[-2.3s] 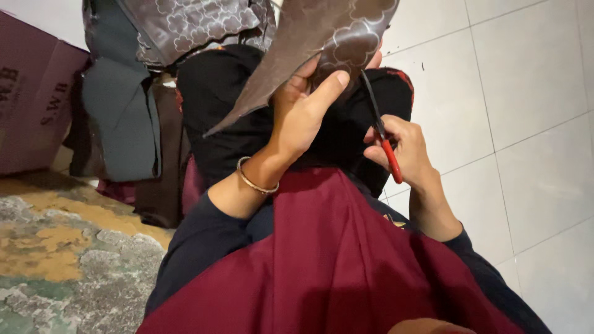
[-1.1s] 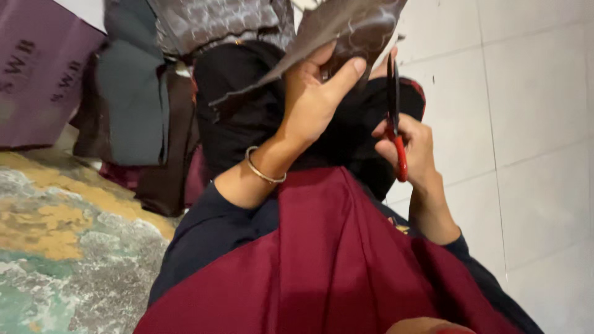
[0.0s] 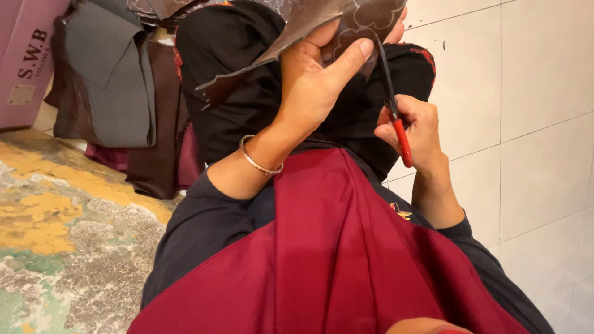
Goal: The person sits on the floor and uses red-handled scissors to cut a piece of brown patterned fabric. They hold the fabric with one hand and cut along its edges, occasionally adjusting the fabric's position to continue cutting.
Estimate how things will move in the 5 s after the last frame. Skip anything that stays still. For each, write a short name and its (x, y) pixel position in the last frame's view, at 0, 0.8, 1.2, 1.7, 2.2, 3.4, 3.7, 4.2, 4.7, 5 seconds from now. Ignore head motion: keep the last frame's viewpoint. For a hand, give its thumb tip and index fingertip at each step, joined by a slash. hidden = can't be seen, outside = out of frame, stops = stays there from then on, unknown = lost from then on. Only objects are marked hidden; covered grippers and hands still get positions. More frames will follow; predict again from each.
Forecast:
red-handled scissors: (394, 109) (396, 112) (398, 113) (399, 114) (405, 115) (428, 120) (435, 121) (437, 122) stops
brown flower-patterned fabric sheet: (325, 20) (320, 31) (320, 33) (329, 32) (328, 35) (355, 43) (373, 42) (377, 41) stops
left hand: (367, 46)/(374, 22) (369, 55)/(363, 22) (373, 62)/(367, 28) (377, 60)/(373, 30) (379, 64)/(377, 33) (386, 82)/(385, 52) (382, 88)/(379, 55) (384, 88)/(377, 50) (383, 90)/(380, 45) (384, 86)/(383, 40)
right hand: (372, 130)/(386, 125) (389, 138)/(383, 128) (389, 140)/(391, 131) (391, 142)/(395, 130) (393, 140)/(403, 131) (415, 149)/(426, 134) (427, 155)/(430, 135) (425, 155)/(431, 135) (424, 155)/(441, 144) (425, 154)/(438, 147)

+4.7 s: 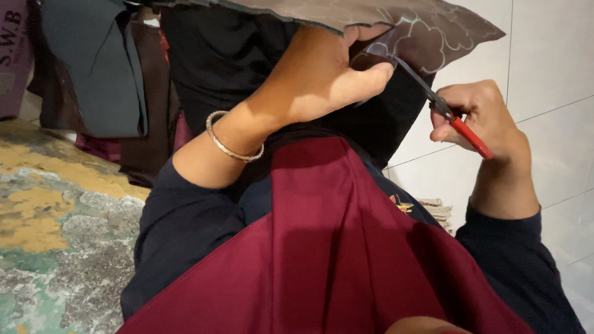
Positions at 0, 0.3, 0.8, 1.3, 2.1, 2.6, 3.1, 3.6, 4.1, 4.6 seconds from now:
red-handled scissors: (443, 108) (440, 110) (437, 111) (432, 114) (424, 111) (432, 111) (430, 114) (429, 115) (429, 114) (438, 102)
brown flower-patterned fabric sheet: (381, 17) (379, 15) (379, 17) (379, 16) (383, 15) (412, 23) (415, 24) (415, 36) (412, 36) hidden
left hand: (387, 74)/(384, 23) (388, 69)/(387, 18) (391, 72)/(388, 20) (389, 68)/(382, 23) (391, 67)/(386, 21) (389, 68)/(389, 38) (387, 73)/(393, 47) (384, 81)/(379, 70) (379, 77)/(375, 63) (384, 62)/(402, 35)
right hand: (428, 141)/(445, 129) (429, 140)/(442, 132) (423, 137)/(435, 134) (419, 141)/(432, 137) (413, 137)/(425, 138) (429, 139)/(425, 139) (425, 140)/(422, 138) (430, 143)/(421, 140) (420, 139)/(432, 143) (440, 132)/(428, 122)

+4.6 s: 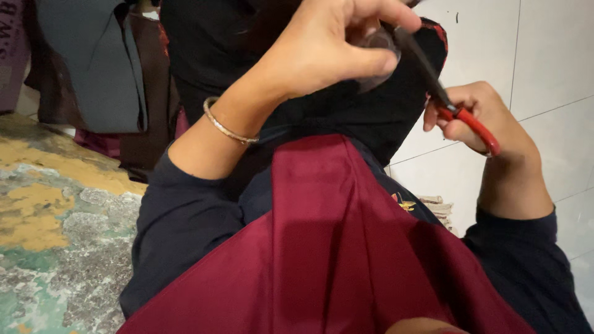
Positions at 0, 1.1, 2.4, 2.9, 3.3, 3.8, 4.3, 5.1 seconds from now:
red-handled scissors: (443, 100) (428, 88) (429, 87) (407, 103) (408, 104) (410, 104) (410, 104) (403, 89)
small brown flower-shaped fabric cutout: (377, 58) (397, 46) (385, 37) (377, 24) (378, 19) (378, 20) (376, 20) (389, 34)
left hand: (389, 59)/(409, 32) (405, 56)/(409, 16) (392, 48)/(386, 10) (386, 37)/(370, 8) (384, 34)/(369, 5) (386, 27)/(378, 3) (384, 26)/(378, 8) (396, 42)/(385, 7)
right hand: (444, 130)/(432, 120) (421, 127)/(398, 76) (437, 139)/(393, 91) (398, 139)/(393, 115) (398, 141)/(398, 119) (400, 139)/(404, 124) (399, 138)/(403, 130) (406, 126)/(384, 101)

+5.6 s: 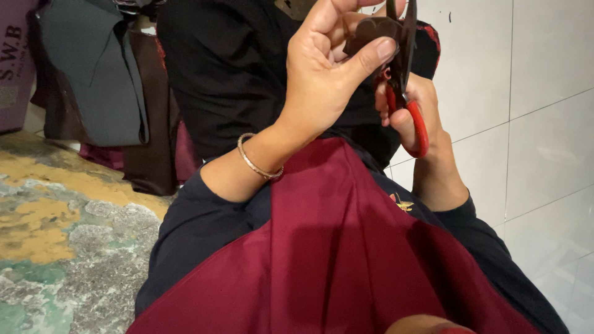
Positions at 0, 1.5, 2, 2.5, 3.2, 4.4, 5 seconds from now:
red-handled scissors: (399, 89) (420, 48) (414, 52) (387, 69) (384, 67) (388, 73) (387, 76)
small brown flower-shaped fabric cutout: (375, 37) (371, 24) (356, 15) (355, 11) (357, 12) (354, 17) (352, 20)
left hand: (386, 44)/(373, 10) (351, 14)/(357, 13) (356, 27)/(353, 10) (354, 22)/(342, 3) (359, 21)/(349, 10) (362, 26)/(353, 15) (363, 27)/(358, 17)
right hand: (404, 119)/(382, 101) (391, 46)/(387, 46) (403, 69)/(377, 58) (389, 99)/(357, 69) (388, 104)/(352, 72) (406, 113)/(357, 81) (403, 116)/(363, 89)

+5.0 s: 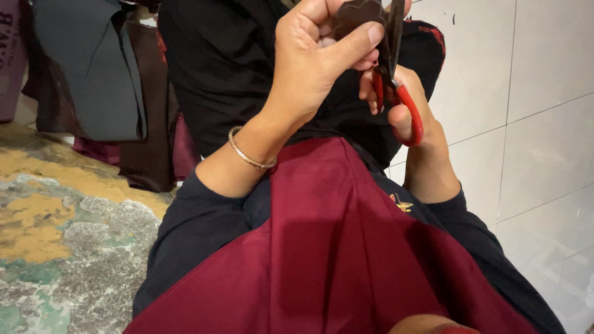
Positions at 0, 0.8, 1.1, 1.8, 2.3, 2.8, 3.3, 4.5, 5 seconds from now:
red-handled scissors: (392, 78) (396, 85) (396, 84) (399, 72) (444, 61) (456, 63) (451, 61) (397, 78) (397, 80)
small brown flower-shaped fabric cutout: (360, 20) (361, 22) (362, 21) (363, 17) (394, 58) (398, 46) (401, 44) (370, 31) (369, 32)
left hand: (371, 29)/(366, 18) (373, 34)/(378, 22) (376, 33)/(383, 20) (376, 28)/(374, 23) (389, 59)/(389, 56) (378, 49)/(383, 38) (372, 41)/(381, 17) (375, 27)/(377, 17) (376, 31)/(378, 22)
right hand: (407, 119)/(366, 90) (411, 122)/(383, 104) (411, 121)/(385, 106) (420, 111)/(371, 91) (411, 63)/(405, 74) (431, 50)/(411, 59) (420, 51)/(408, 51) (396, 116)/(369, 75) (401, 122)/(362, 68)

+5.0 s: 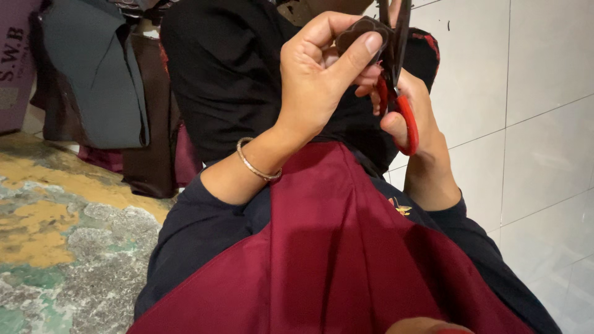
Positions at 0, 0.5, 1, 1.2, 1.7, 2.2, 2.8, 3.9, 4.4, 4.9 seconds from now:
red-handled scissors: (393, 85) (392, 85) (396, 86) (398, 86) (408, 86) (408, 89) (422, 51) outside outside outside
small brown flower-shaped fabric cutout: (364, 39) (362, 37) (362, 38) (361, 38) (363, 40) (359, 56) (345, 24) outside outside outside
left hand: (371, 38)/(372, 30) (369, 38)/(369, 28) (370, 39)/(368, 34) (370, 40)/(369, 33) (372, 43)/(372, 38) (372, 58)/(364, 60) (355, 27)/(358, 17) outside outside outside
right hand: (396, 126)/(359, 74) (396, 123)/(363, 87) (404, 125)/(380, 103) (404, 124)/(387, 108) (423, 126)/(386, 99) (418, 129)/(398, 109) (423, 90)/(398, 76) outside outside outside

